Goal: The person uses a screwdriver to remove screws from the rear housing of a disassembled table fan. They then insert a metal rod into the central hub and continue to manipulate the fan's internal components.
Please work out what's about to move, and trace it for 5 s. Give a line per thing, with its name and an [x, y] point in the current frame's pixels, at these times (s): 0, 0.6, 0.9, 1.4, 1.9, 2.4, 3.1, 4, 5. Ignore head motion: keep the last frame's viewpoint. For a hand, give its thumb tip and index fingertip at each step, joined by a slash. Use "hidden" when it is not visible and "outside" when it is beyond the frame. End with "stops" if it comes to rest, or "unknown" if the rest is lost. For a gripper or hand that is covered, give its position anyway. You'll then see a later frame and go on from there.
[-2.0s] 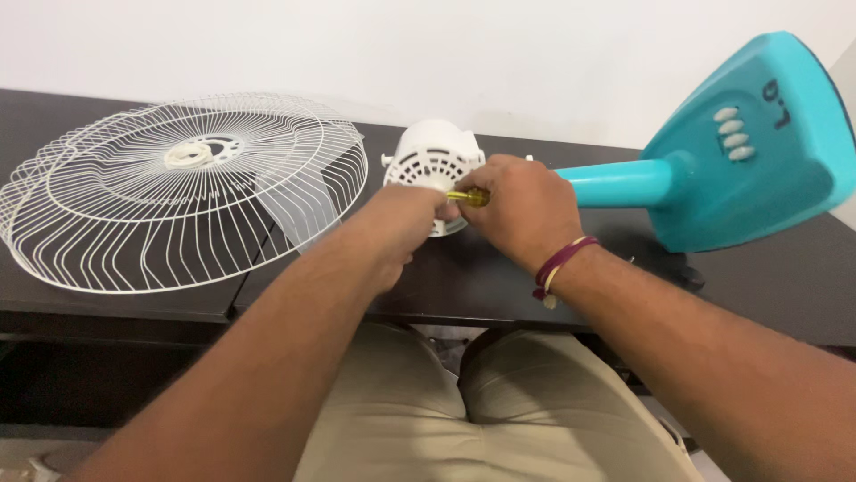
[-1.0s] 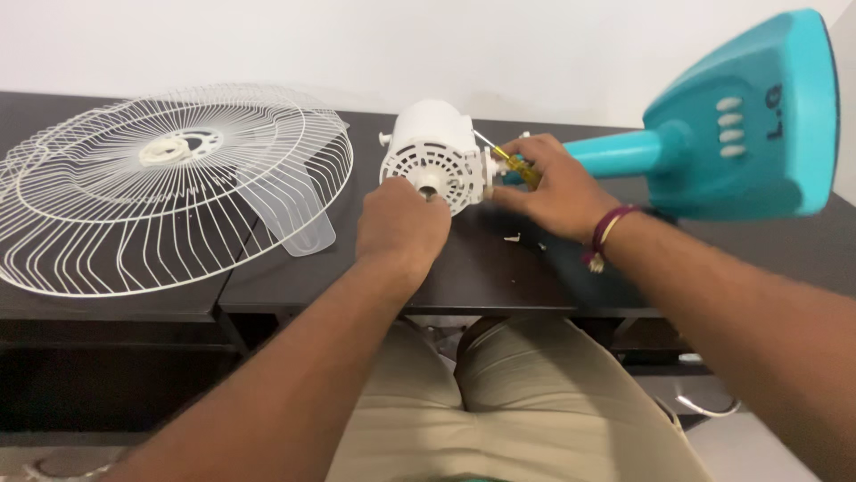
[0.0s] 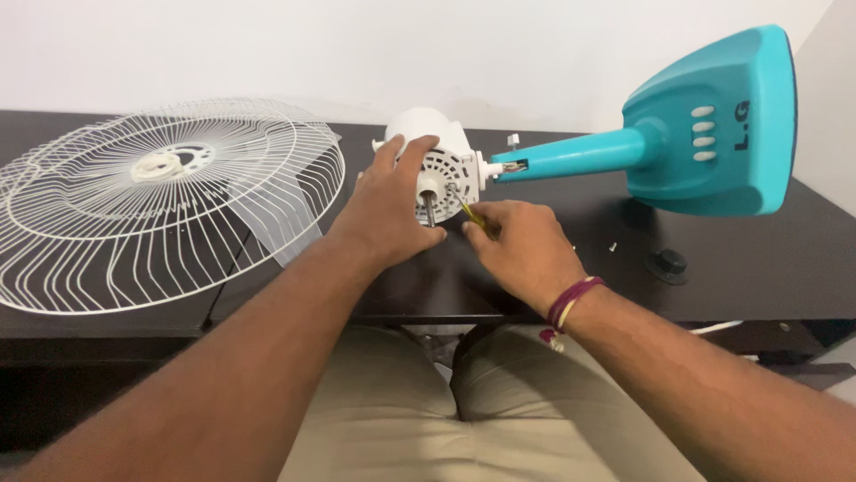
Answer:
yellow-handled screwdriver: [471, 213] [472, 212] [469, 211] [475, 208] [481, 202] [484, 200] [484, 186] [449, 175] [446, 185]
left hand: [444, 239]/[431, 139] [436, 207]/[413, 207] [436, 207]/[422, 212] [435, 207]/[421, 220] [437, 207]/[421, 219] [437, 207]/[422, 221] [456, 202]/[453, 206] [415, 194]/[429, 212] [414, 202]/[429, 221]
right hand: [468, 226]/[472, 205] [469, 224]/[476, 211] [467, 225]/[473, 209] [470, 219]/[478, 206] [490, 215]/[489, 203] [492, 214]/[491, 201] [502, 196]/[489, 182] [447, 184]/[459, 180] [446, 190]/[457, 178]

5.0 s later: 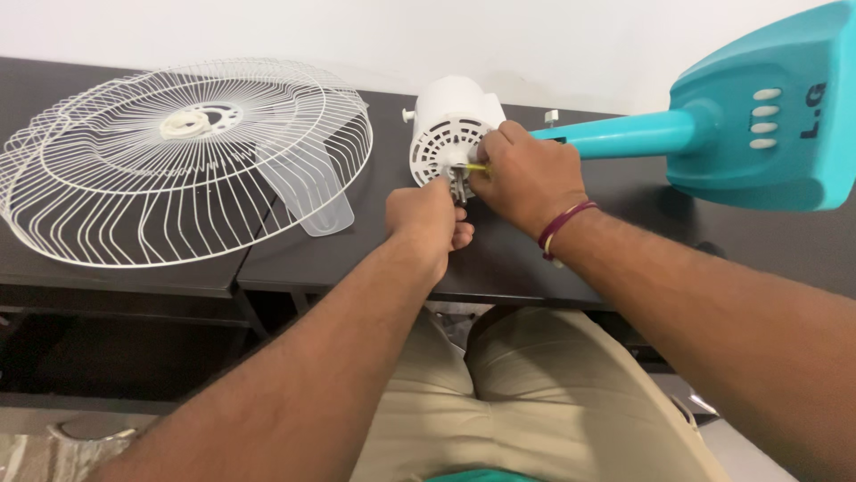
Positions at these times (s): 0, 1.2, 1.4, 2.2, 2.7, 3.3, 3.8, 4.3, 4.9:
teal table fan body with white motor housing: [631, 135] [630, 136] [633, 135] [638, 140] [644, 137] [635, 147] [633, 153] [637, 147] [633, 137]
yellow-handled screwdriver: [476, 167] [478, 179] [494, 201] [541, 234] [541, 237] [544, 236] [652, 192] outside outside
small silver screw: hidden hidden [458, 199] [529, 236] stops
left hand: [442, 183]/[456, 203] [442, 194]/[455, 207] [440, 192]/[451, 205] [449, 198]/[454, 210] [509, 150]/[480, 79] [458, 204]/[483, 130] [454, 204]/[478, 131] [452, 195]/[478, 120] [479, 201]/[474, 113]
right hand: [477, 172]/[489, 161] [476, 181]/[495, 167] [492, 206]/[507, 191] [531, 241]/[539, 237] [530, 240]/[535, 238] [528, 238]/[537, 235] [635, 183]/[634, 181] [783, 105]/outside [752, 133]/[813, 138]

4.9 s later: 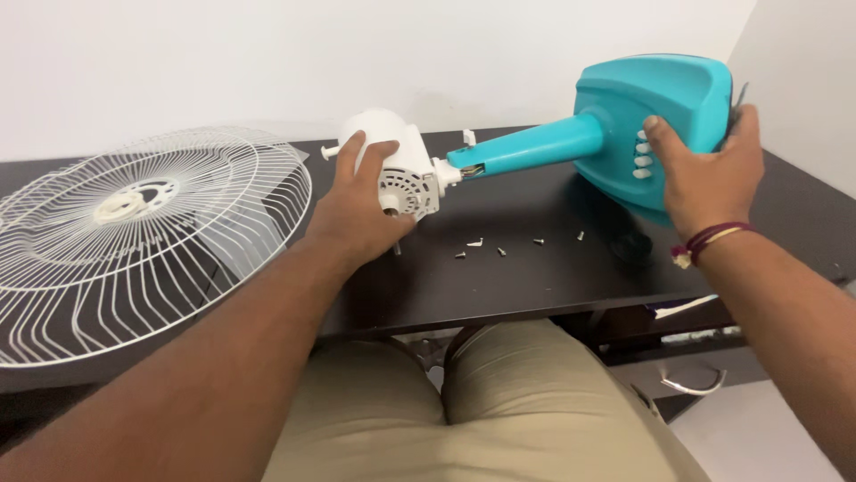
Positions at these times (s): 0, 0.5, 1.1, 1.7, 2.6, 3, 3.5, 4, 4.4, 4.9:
teal table fan body with white motor housing: [543, 143] [530, 135] [520, 135] [547, 134] [547, 129] [548, 122] [554, 130] stops
yellow-handled screwdriver: [737, 107] [718, 75] [537, 167] [516, 171] [520, 167] [519, 167] [518, 172] stops
left hand: [414, 228]/[393, 146] [424, 258]/[379, 146] [395, 174]/[370, 120] [416, 99]/[375, 93] [404, 211]/[379, 113] [418, 210]/[374, 120] [396, 216]/[342, 110] [401, 215]/[348, 117] [391, 217]/[351, 120] [412, 223]/[368, 135]
right hand: [648, 122]/[704, 116] [658, 103]/[706, 84] [504, 132]/[506, 148] [500, 116]/[488, 134] [517, 107]/[501, 123] [517, 100]/[506, 120] [519, 103]/[514, 124] stops

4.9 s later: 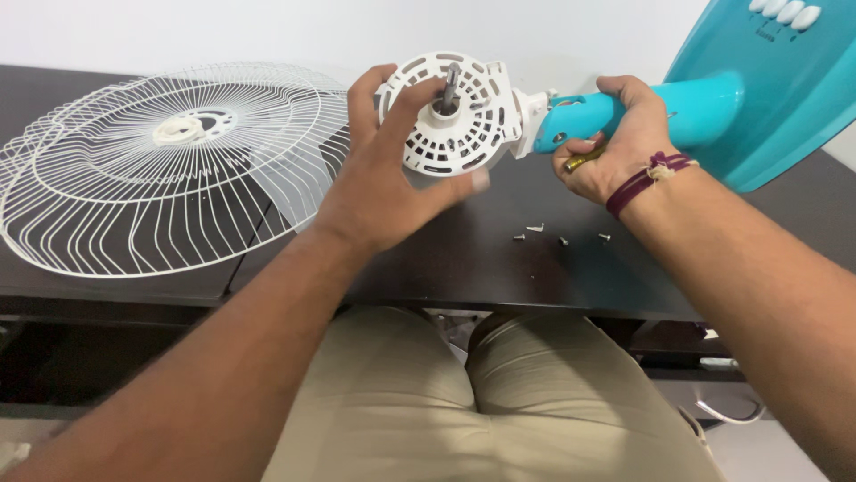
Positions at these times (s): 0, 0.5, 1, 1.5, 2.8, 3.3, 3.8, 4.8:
teal table fan body with white motor housing: [646, 114] [647, 123] [637, 128] [637, 128] [636, 132] [651, 130] [652, 129] [657, 134]
yellow-handled screwdriver: [584, 158] [585, 162] [587, 166] [602, 160] [571, 174] [571, 166] stops
left hand: [471, 193]/[441, 88] [483, 173]/[455, 93] [472, 115]/[472, 95] [479, 96]/[481, 96] [448, 193]/[477, 96] [447, 193]/[474, 88] [468, 204]/[477, 93] [476, 191]/[470, 89]
right hand: [604, 81]/[592, 107] [607, 90]/[599, 117] [605, 96]/[599, 122] [607, 93]/[600, 125] [570, 108]/[558, 130] [580, 102]/[569, 123] [584, 102]/[569, 125] [590, 106]/[571, 128]

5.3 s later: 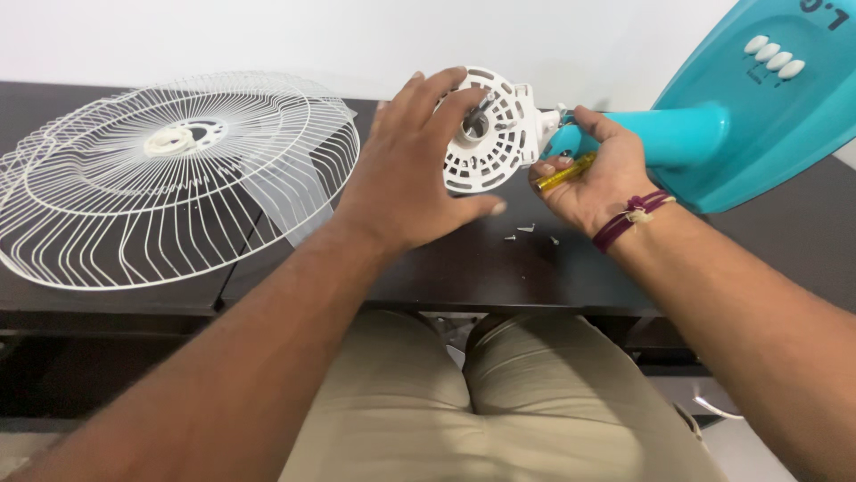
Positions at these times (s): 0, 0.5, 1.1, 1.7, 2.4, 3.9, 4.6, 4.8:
teal table fan body with white motor housing: [645, 137] [645, 137] [645, 139] [642, 139] [647, 138] [650, 136] [659, 143] [667, 139]
yellow-handled screwdriver: [568, 170] [570, 171] [569, 170] [565, 176] [573, 178] [565, 164] [611, 123] [614, 120]
small silver screw: [510, 237] [510, 237] [510, 237] [510, 237] [510, 237] [512, 148] [571, 125] [575, 120]
left hand: [491, 201]/[479, 95] [485, 178]/[480, 101] [474, 113]/[475, 102] [465, 116]/[481, 112] [465, 125]/[478, 118] stops
right hand: [581, 111]/[564, 135] [585, 115]/[568, 139] [583, 109]/[569, 134] [566, 104]/[543, 137] [573, 103]/[536, 148] [524, 161]/[526, 145] [575, 128]/[591, 125] [581, 125]/[598, 123]

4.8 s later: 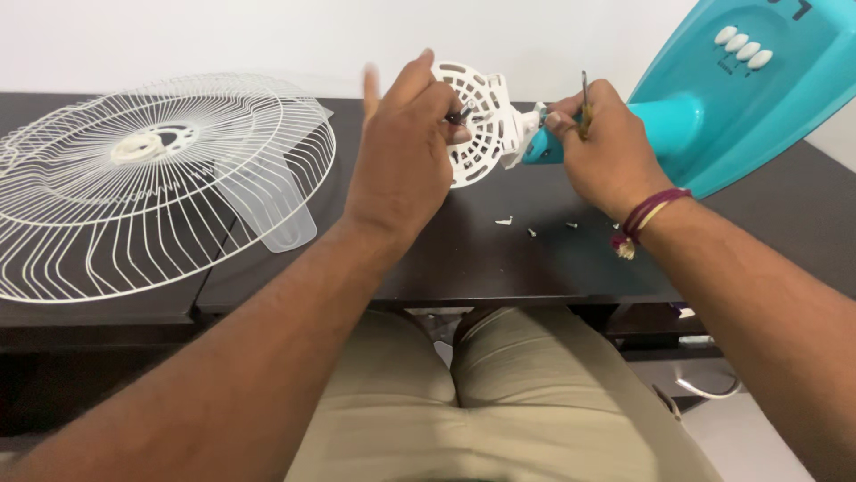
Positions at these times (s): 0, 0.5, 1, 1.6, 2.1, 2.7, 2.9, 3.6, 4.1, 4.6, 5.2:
teal table fan body with white motor housing: [634, 130] [635, 130] [628, 129] [623, 140] [622, 140] [623, 132] [622, 135] [626, 134] [634, 133] [630, 144] [631, 147]
yellow-handled screwdriver: [584, 112] [587, 118] [549, 134] [561, 133] [547, 145] [541, 143] [540, 139] [544, 128] [547, 144] [524, 180] [527, 182]
small silver screw: [547, 114] hidden hidden hidden hidden hidden hidden hidden hidden [462, 165] [473, 173]
left hand: [436, 116]/[448, 119] [440, 130]/[455, 120] [436, 118]/[460, 114] [450, 123]/[451, 114] [457, 124]/[451, 113] [446, 107]/[441, 94] [442, 110]/[438, 96] [448, 73]/[441, 68] [459, 80]/[447, 78] [437, 114]/[458, 105] [437, 129]/[464, 122]
right hand: [554, 119]/[569, 116] [555, 120]/[573, 118] [506, 133]/[522, 140] [511, 130]/[521, 140] [497, 145]/[514, 155] [493, 145]/[507, 154] [488, 146]/[503, 153] [498, 134]/[516, 142] [499, 146]/[521, 157] [472, 171]/[473, 157] [483, 182]/[490, 170]

